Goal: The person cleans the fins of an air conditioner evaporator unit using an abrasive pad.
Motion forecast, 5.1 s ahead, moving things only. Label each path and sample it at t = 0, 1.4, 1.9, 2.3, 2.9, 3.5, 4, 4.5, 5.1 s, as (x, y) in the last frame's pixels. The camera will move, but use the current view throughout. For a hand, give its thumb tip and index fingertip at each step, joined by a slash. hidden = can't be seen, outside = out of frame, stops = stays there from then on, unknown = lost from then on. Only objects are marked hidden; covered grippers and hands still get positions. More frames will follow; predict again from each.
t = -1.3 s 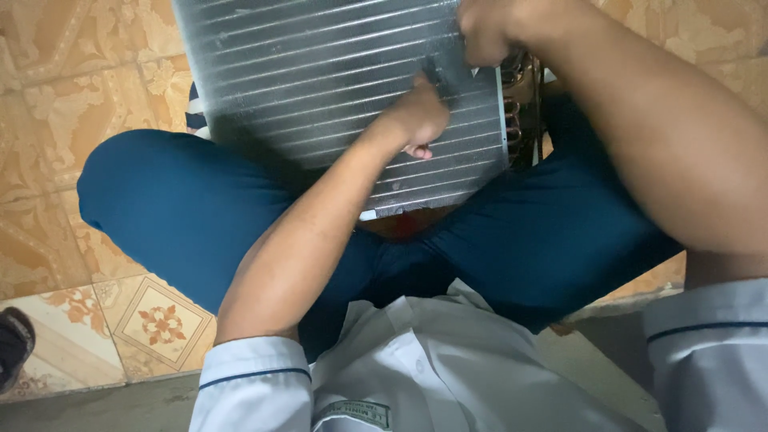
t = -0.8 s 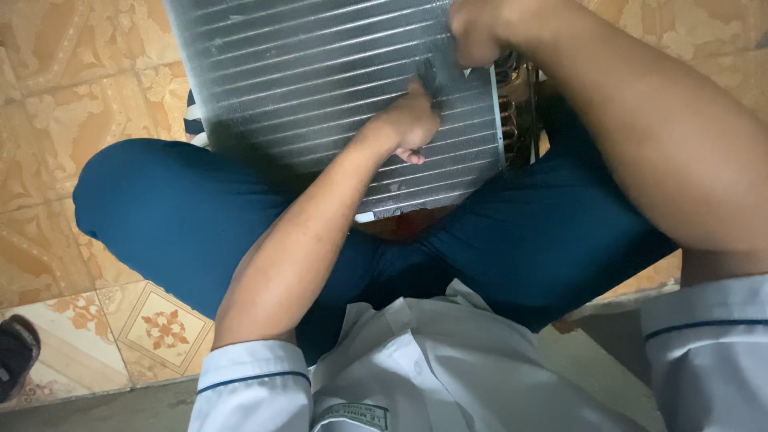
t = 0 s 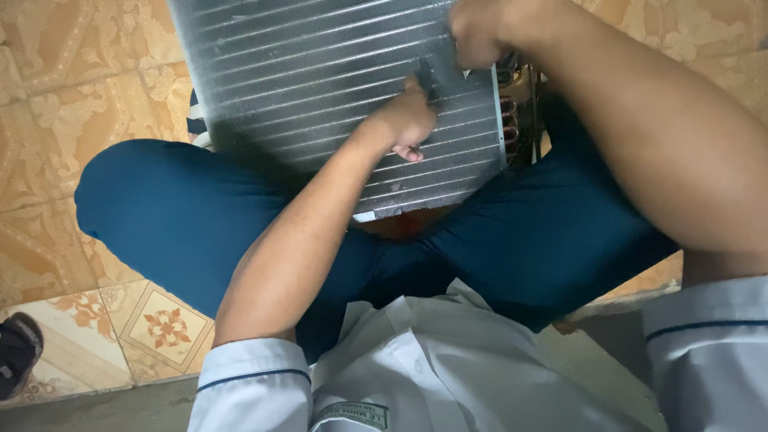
small pale abrasive pad: (466, 73) (460, 74) (454, 77) (441, 68) (461, 73) (457, 77) (457, 78) hidden hidden
left hand: (425, 114)/(407, 77) (426, 117)/(414, 88) (434, 117)/(413, 80) (431, 122)/(407, 84) (436, 122)/(411, 80) (430, 122)/(412, 94) (433, 120)/(410, 85) (433, 122)/(417, 88) (434, 124)/(415, 93)
right hand: (474, 58)/(483, 58) (477, 54)/(479, 62) (471, 62)/(473, 69) (460, 68)/(470, 71) (471, 57)/(475, 59) (473, 58)/(478, 62) (475, 65)/(469, 68) (477, 63)/(476, 69) (473, 59)/(479, 61)

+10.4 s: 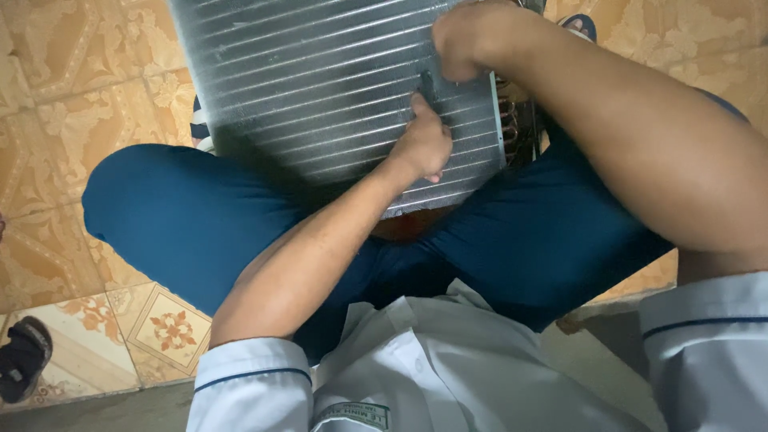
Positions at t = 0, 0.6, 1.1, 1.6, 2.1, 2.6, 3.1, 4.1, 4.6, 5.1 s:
small pale abrasive pad: (456, 83) (454, 83) (434, 75) hidden hidden hidden hidden hidden hidden hidden
left hand: (439, 127)/(410, 92) (440, 127)/(411, 96) (443, 126)/(415, 97) (438, 123)/(411, 93) (434, 114)/(409, 79) (429, 112)/(407, 74) (421, 101)/(396, 67) (427, 95)/(412, 61) (429, 96)/(410, 64) (433, 97)/(405, 65)
right hand: (466, 64)/(471, 67) (477, 62)/(476, 69) (456, 79)/(465, 86) (473, 54)/(471, 53) (475, 56)/(475, 58) (482, 53)/(470, 51) (468, 54)/(466, 52) stops

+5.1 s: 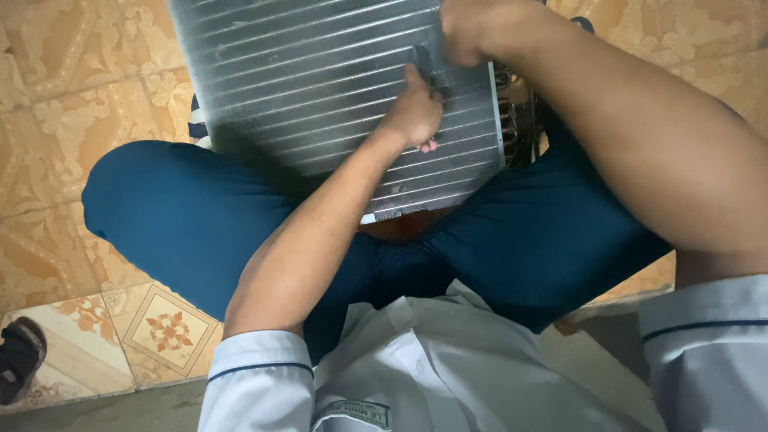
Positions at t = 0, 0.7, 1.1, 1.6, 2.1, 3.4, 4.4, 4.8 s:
small pale abrasive pad: hidden (449, 62) (437, 45) (459, 54) (457, 60) (456, 63) hidden hidden
right hand: (464, 53)/(466, 53) (461, 52)/(461, 50) (447, 51)/(452, 46) (459, 49)/(464, 49) (467, 49)/(463, 50) (464, 49)/(465, 47) (459, 50)/(462, 48) (458, 51)/(456, 50)

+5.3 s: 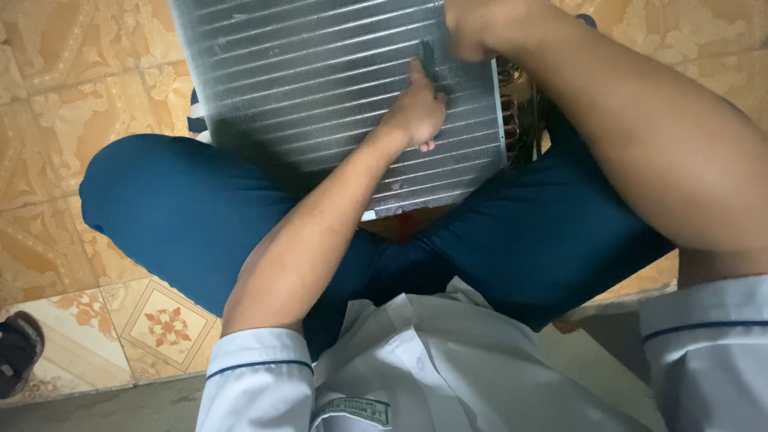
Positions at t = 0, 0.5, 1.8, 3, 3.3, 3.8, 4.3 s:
small pale abrasive pad: hidden hidden hidden (455, 59) (455, 58) (457, 59) (444, 42)
left hand: (435, 95)/(408, 63) (436, 94)/(413, 61) (437, 93)/(411, 58) (441, 99)/(413, 60) (452, 106)/(417, 58) (461, 103)/(423, 59) (449, 104)/(426, 70)

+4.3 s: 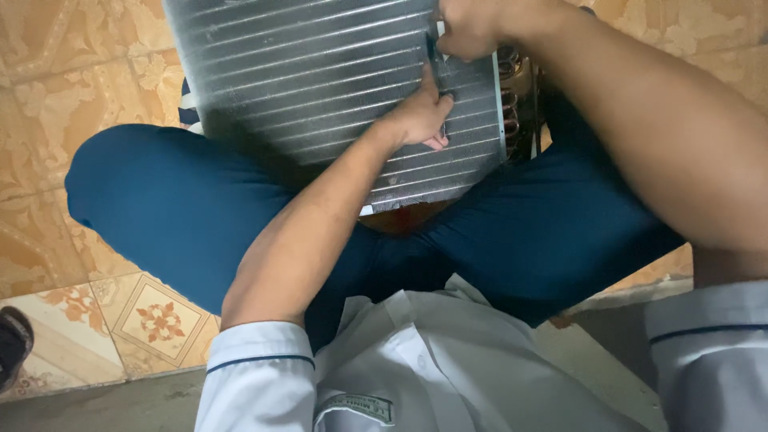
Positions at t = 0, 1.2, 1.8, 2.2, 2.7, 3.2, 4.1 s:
small pale abrasive pad: (442, 36) (460, 48) (447, 36) (463, 46) (462, 51) (457, 56) (458, 60)
right hand: (450, 45)/(459, 48) (462, 41)/(460, 41) (475, 46)/(471, 49) (472, 45)/(470, 48) (467, 48)/(464, 51) (486, 42)/(486, 48) (477, 46)/(479, 50)

